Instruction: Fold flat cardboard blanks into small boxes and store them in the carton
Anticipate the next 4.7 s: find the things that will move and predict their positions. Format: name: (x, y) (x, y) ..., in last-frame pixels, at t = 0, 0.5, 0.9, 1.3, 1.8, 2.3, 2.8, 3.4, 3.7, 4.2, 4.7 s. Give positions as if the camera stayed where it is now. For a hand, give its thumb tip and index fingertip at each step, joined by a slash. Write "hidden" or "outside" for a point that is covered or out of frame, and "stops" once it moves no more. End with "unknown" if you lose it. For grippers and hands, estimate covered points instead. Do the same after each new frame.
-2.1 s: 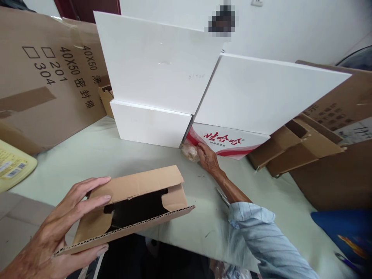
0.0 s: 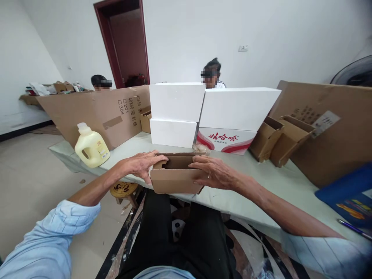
small brown cardboard box: (177, 174) (191, 177) (194, 177) (189, 175) (190, 182) (320, 188) (343, 174) (322, 155) (313, 151) (299, 145) (287, 139)
left hand: (153, 185)/(167, 162) (163, 180)/(158, 157) (168, 171)/(156, 153) (169, 163)/(154, 145) (168, 163)/(157, 150) (171, 177)/(166, 173) (168, 184)/(164, 181) stops
right hand: (194, 179)/(189, 170) (211, 176)/(215, 164) (218, 175)/(226, 163) (213, 192)/(214, 194) (221, 208)/(232, 216) (340, 236)/(338, 254) (346, 200)/(347, 213) (326, 177)/(321, 181) (323, 174)/(317, 177) (308, 161)/(306, 164) (291, 150)/(292, 153)

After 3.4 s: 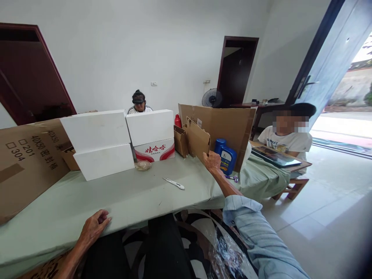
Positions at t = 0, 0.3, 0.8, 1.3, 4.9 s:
small brown cardboard box: (199, 142) (196, 141) (191, 139) (188, 138) hidden
small brown cardboard box: (70, 160) (70, 160) (70, 160) (70, 160) (76, 153)
left hand: (110, 217)/(108, 216) (110, 217)/(107, 216) (110, 215)/(107, 215) (111, 216)/(107, 218) (71, 155)/(76, 154)
right hand: (204, 153)/(204, 156) (203, 152)/(203, 154) (197, 147)/(198, 149) (191, 143)/(192, 145) unknown

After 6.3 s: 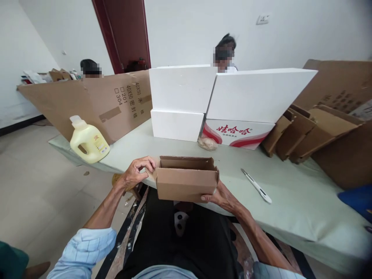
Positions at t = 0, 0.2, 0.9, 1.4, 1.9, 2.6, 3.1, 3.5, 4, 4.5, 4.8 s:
small brown cardboard box: (186, 180) (188, 180) (200, 175) (189, 191) (190, 196) (199, 182) (200, 184) (195, 180) (189, 175) (188, 172) (189, 171)
left hand: (145, 174)/(150, 175) (152, 171)/(157, 153) (172, 191)/(176, 174) unknown
right hand: (202, 194)/(204, 167) (204, 188)/(206, 167) (223, 177)/(214, 174) (200, 217)/(230, 193) (199, 222)/(230, 193) (221, 173)/(212, 177) (224, 174)/(215, 182) (221, 177)/(213, 186) (216, 173)/(214, 167) (212, 165)/(212, 163) (211, 163)/(209, 156)

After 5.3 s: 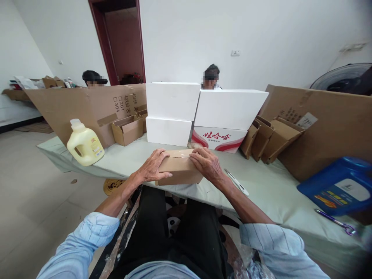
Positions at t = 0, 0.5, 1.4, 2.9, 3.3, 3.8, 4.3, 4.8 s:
small brown cardboard box: (179, 167) (177, 170) (176, 171) (171, 168) (163, 160) (163, 159) (172, 161) (177, 161)
strip of clear tape: (183, 155) hidden hidden (202, 142) (202, 146) (204, 143) (194, 147) hidden
left hand: (170, 176)/(170, 157) (165, 178)/(167, 157) (165, 181)/(167, 159) (155, 182)/(163, 165) (150, 172)/(155, 155) (150, 170)/(157, 152) (157, 174)/(163, 156) (161, 173)/(170, 156)
right hand: (191, 156)/(188, 158) (195, 157)/(191, 155) (187, 158)/(185, 162) (204, 138)/(204, 141) (204, 144)/(205, 147) (206, 143)/(204, 144) (197, 148)/(196, 148) (200, 149)/(198, 144)

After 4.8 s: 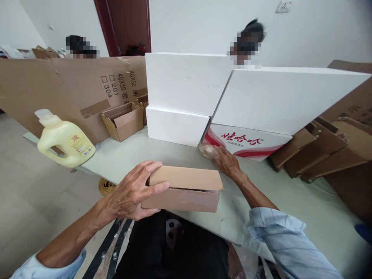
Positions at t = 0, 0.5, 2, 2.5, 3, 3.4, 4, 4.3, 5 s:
small brown cardboard box: (183, 189) (183, 186) (180, 190) (178, 194) (185, 197) (184, 198) (181, 192) (183, 191) (181, 196)
left hand: (157, 204)/(172, 185) (162, 201)/(175, 181) (163, 203)/(175, 183) (161, 206)/(173, 188) (161, 209)/(175, 194) (162, 212)/(174, 196) (159, 204)/(163, 165) (157, 204)/(165, 173) (157, 166)/(165, 163)
right hand: (214, 155)/(213, 147) (193, 186)/(188, 174) (193, 179)/(192, 187) (189, 190)/(186, 194) (187, 195)/(185, 205) (193, 191)/(187, 195) (210, 191)/(213, 165) (206, 197)/(209, 180) (206, 219)/(212, 222)

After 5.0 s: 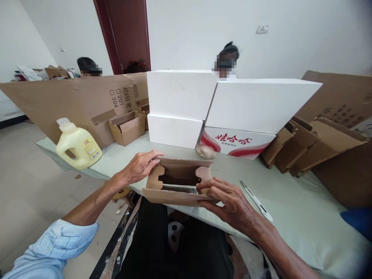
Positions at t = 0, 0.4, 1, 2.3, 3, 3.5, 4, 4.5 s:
small brown cardboard box: (179, 182) (180, 185) (186, 186) (175, 180) outside outside outside (354, 154)
left hand: (159, 159)/(166, 157) (154, 168)/(168, 168) (151, 182)/(146, 166) (159, 162)/(147, 146) (158, 185)/(153, 178) (152, 186)/(148, 181) (153, 186)/(149, 180) (156, 184)/(151, 179)
right hand: (200, 199)/(205, 200) (200, 198)/(190, 184) (209, 196)/(215, 175) unknown

